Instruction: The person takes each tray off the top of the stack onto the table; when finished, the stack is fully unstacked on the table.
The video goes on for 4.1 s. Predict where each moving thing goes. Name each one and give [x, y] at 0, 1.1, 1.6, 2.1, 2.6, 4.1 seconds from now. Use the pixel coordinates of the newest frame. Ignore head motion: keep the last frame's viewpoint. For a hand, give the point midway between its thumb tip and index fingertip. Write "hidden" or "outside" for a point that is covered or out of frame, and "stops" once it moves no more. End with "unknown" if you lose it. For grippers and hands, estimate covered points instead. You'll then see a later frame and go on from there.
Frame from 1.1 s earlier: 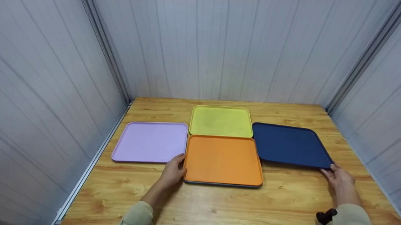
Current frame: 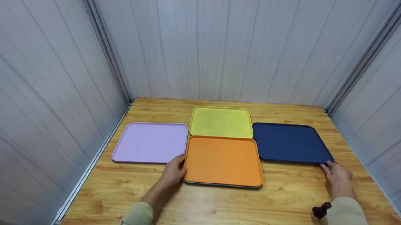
right hand: [330, 160] [307, 159] [284, 157] [267, 158] [259, 158] [262, 162]

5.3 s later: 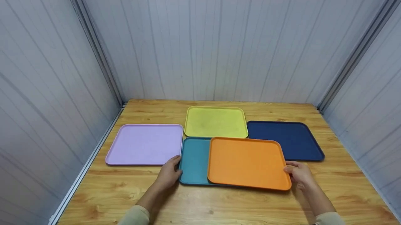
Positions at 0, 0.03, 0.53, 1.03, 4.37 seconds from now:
orange tray: [247, 162] [248, 163] [269, 170] [283, 174] [303, 190]
right hand: [282, 164] [284, 165] [305, 171] [316, 176] unknown

